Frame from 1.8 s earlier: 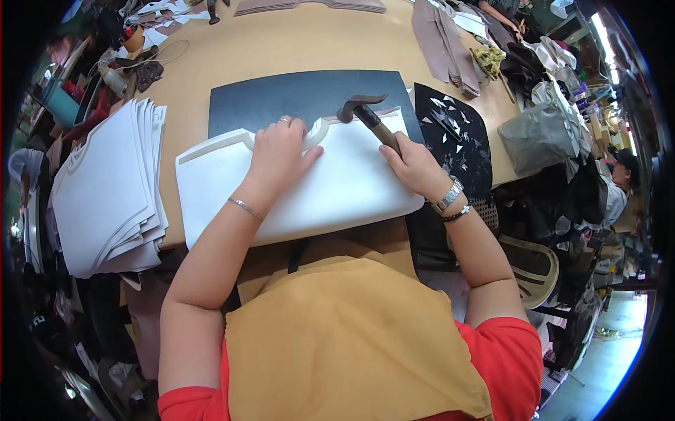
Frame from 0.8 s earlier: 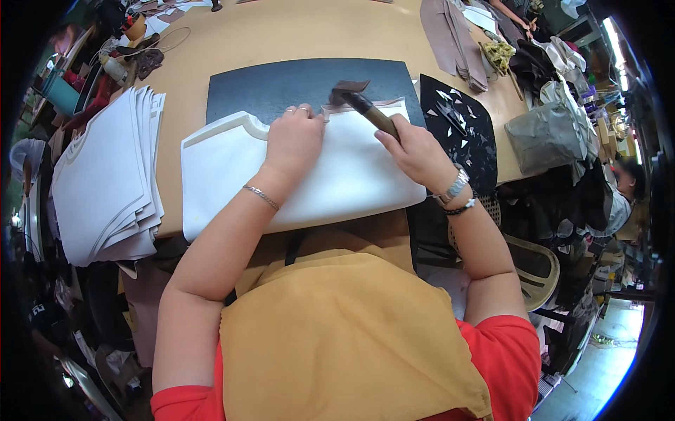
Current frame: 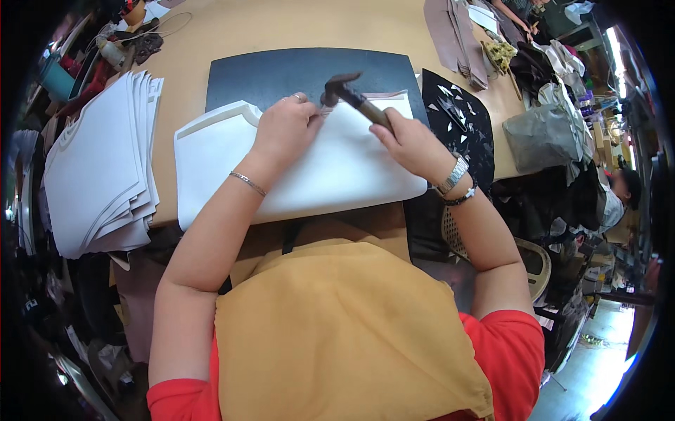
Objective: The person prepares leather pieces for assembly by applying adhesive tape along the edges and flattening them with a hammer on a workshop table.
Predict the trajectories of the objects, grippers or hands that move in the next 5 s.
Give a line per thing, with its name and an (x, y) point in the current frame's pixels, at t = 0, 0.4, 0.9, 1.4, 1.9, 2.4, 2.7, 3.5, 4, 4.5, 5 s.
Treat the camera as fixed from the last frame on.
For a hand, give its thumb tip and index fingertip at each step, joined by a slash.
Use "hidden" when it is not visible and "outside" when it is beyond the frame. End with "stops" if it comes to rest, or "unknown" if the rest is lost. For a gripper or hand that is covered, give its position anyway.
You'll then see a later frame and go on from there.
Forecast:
claw hammer: (365, 107) (367, 108) (366, 115) (361, 106) (353, 116) (374, 77) (368, 98) (354, 93) (344, 115) (334, 110) (337, 119)
pink leather panel with white backing: (306, 164) (305, 164) (304, 166) (303, 168) (303, 168) (334, 141) (342, 142) (337, 146) (330, 145) stops
left hand: (320, 119)/(316, 112) (308, 124)/(306, 117) (304, 125)/(302, 120) (295, 132)/(295, 126) (288, 135)/(287, 130) (306, 103)/(300, 95) (304, 113)/(296, 103) (295, 119)/(292, 113) (281, 124)/(277, 115) (278, 125)/(279, 122) (273, 126)/(273, 117)
right hand: (373, 127)/(387, 126) (373, 128)/(389, 127) (372, 134)/(389, 132) (368, 129)/(388, 126) (365, 135)/(383, 131) (379, 107)/(392, 107) (372, 117)/(386, 121) (359, 118)/(375, 116) (353, 137)/(368, 138) (344, 133)/(360, 134) (348, 139)/(366, 140)

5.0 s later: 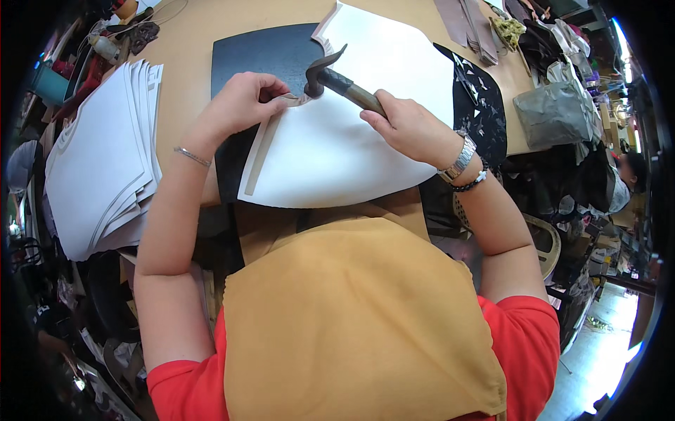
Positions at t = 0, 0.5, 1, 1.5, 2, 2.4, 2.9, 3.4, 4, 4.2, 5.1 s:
claw hammer: (352, 93) (354, 94) (355, 96) (355, 93) (338, 86) (327, 84) (342, 99) (318, 74) (314, 84) (314, 88) (288, 137)
left hand: (284, 103)/(283, 94) (281, 105)/(282, 94) (282, 107)/(281, 98) (281, 110)/(283, 97) (280, 126)/(253, 104) (279, 126)/(256, 109) (275, 111)/(269, 100) (268, 118)/(273, 100) (262, 133)/(262, 116) (259, 139)/(258, 123) (246, 164)/(242, 161)
right hand: (365, 114)/(383, 114) (365, 117)/(383, 117) (366, 117)/(383, 118) (368, 114)/(385, 114) (350, 114)/(365, 111) (346, 104)/(362, 102) (355, 121)/(371, 119) (331, 93)/(348, 96) (327, 110)/(346, 107) (329, 111)/(345, 107) (310, 149)/(327, 138)

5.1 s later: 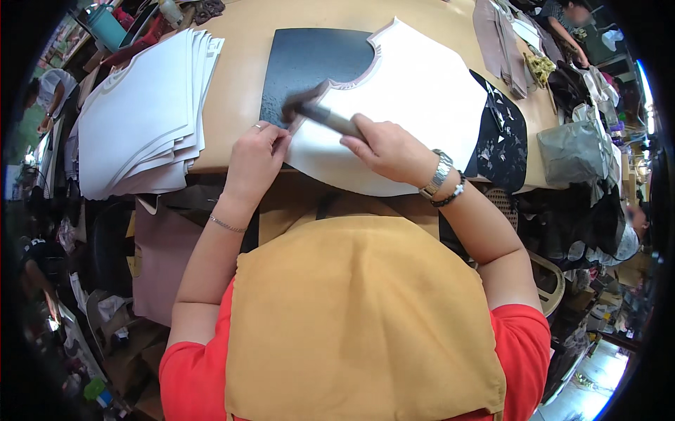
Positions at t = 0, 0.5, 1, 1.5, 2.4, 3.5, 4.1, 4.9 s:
claw hammer: (331, 121) (517, 126) (518, 139) stops
pink leather panel with white backing: (386, 114) (388, 119) (266, 107) (347, 117) (223, 147) hidden (213, 220) (213, 220)
white-backed leather panel with taped edge: (139, 107) (139, 107) (139, 107) (139, 107) (139, 107) (139, 107) (144, 105) (236, 20)
left hand: (287, 139)/(283, 136) (331, 189)/(337, 191) (108, 108)/(128, 70) (401, 135)/(403, 104) (121, 152)/(111, 127) unknown
right hand: (348, 135)/(364, 131) (511, 136)/(520, 133) (447, 112)/(444, 103) (495, 122)/(465, 104) (489, 120)/(475, 108) (474, 114)/(466, 106) (465, 118)/(458, 111) (457, 117)/(454, 112)

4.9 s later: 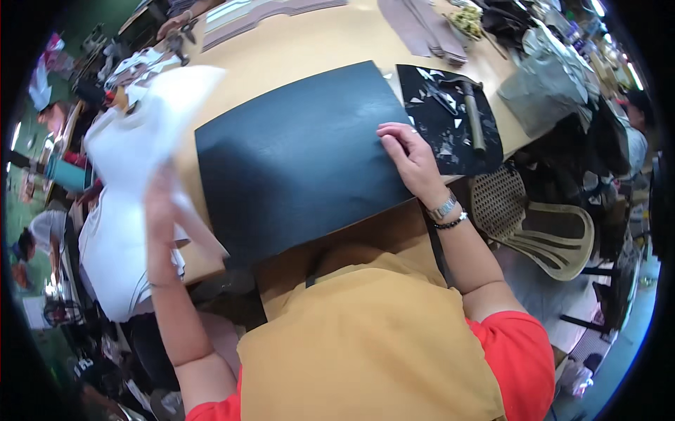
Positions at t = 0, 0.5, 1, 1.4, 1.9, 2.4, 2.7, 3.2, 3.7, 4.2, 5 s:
white-backed leather panel with taped edge: (153, 147) (265, 166) (261, 157) (263, 151) (260, 161) (261, 161) (264, 158) (257, 163) (259, 162) (261, 161) (258, 166)
small black thread snips: (441, 99) (441, 85) (389, 70) (389, 73) (448, 80) (447, 86) (451, 86) (431, 83) (445, 92) (440, 93) (356, 133)
left hand: (148, 171)/(159, 153) (305, 251)/(297, 203) (299, 251)/(297, 204) (302, 248)/(299, 203) (325, 239)/(313, 190) (344, 228)/(346, 182) (342, 226)/(346, 182) (339, 211)/(348, 174) unknown
right hand: (394, 136)/(392, 131) (436, 88)/(436, 82) (386, 79)/(381, 71) (387, 73)/(390, 74) (445, 82)/(444, 78) (445, 87)/(450, 84) (445, 90)/(449, 85) (419, 84)/(434, 84) (445, 95)/(442, 93) (438, 97)/(436, 95) (347, 122)/(355, 140)

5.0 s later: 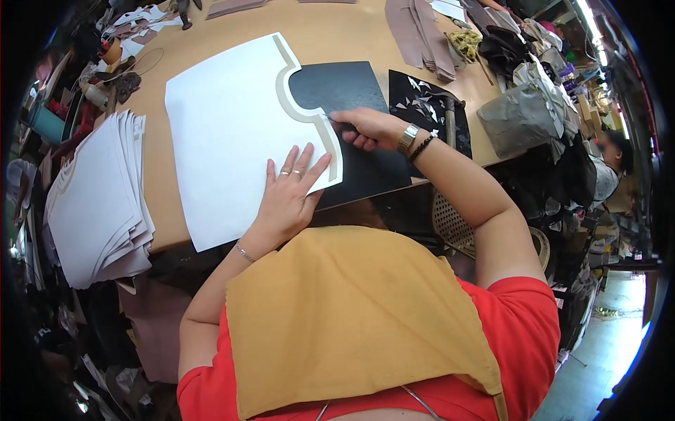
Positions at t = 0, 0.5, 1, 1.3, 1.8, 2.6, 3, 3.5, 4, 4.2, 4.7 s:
white-backed leather panel with taped edge: (241, 142) (242, 143) (242, 142) (243, 141) (243, 139) (272, 159) (268, 161) (314, 160) (328, 167) stops
small black thread snips: (340, 124) (336, 121) (334, 118) (334, 118) (359, 94) (356, 89) (336, 90) (423, 83) hidden hidden hidden
right hand: (332, 113)/(337, 131) (324, 109)/(334, 127) (320, 107)/(330, 125) (319, 106)/(328, 124) (340, 100)/(353, 101) (350, 93)/(351, 86) (344, 92)/(346, 86) (416, 83)/(425, 82) (294, 99)/(299, 110) (289, 108)/(300, 125) (285, 114)/(300, 133)

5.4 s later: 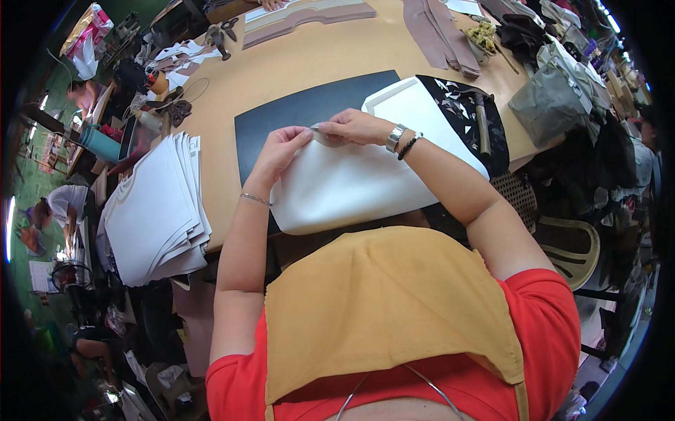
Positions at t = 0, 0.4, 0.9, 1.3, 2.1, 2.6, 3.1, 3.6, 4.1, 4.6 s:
white-backed leather panel with taped edge: (369, 174) (374, 171) (356, 170) (358, 168) (353, 162) (322, 146) (301, 131) (305, 142) stops
small black thread snips: hidden hidden (333, 100) (358, 110) (466, 100) (402, 160) (401, 126) (390, 125) (379, 124) (381, 126)
left hand: (312, 130)/(313, 134) (312, 131)/(314, 136) (336, 196)/(317, 165) (338, 197)/(317, 165) (309, 169)/(303, 130) (332, 137)/(302, 105) (365, 208)/(363, 153) (356, 205)/(371, 173) stops
right hand: (318, 127)/(334, 143) (318, 127)/(331, 141) (324, 111)/(327, 100) (360, 113)/(357, 104) (461, 102)/(464, 94) (406, 167)/(403, 152) (400, 121)/(396, 132) (382, 119)/(387, 137) (368, 121)/(384, 133) (371, 122)/(387, 135)

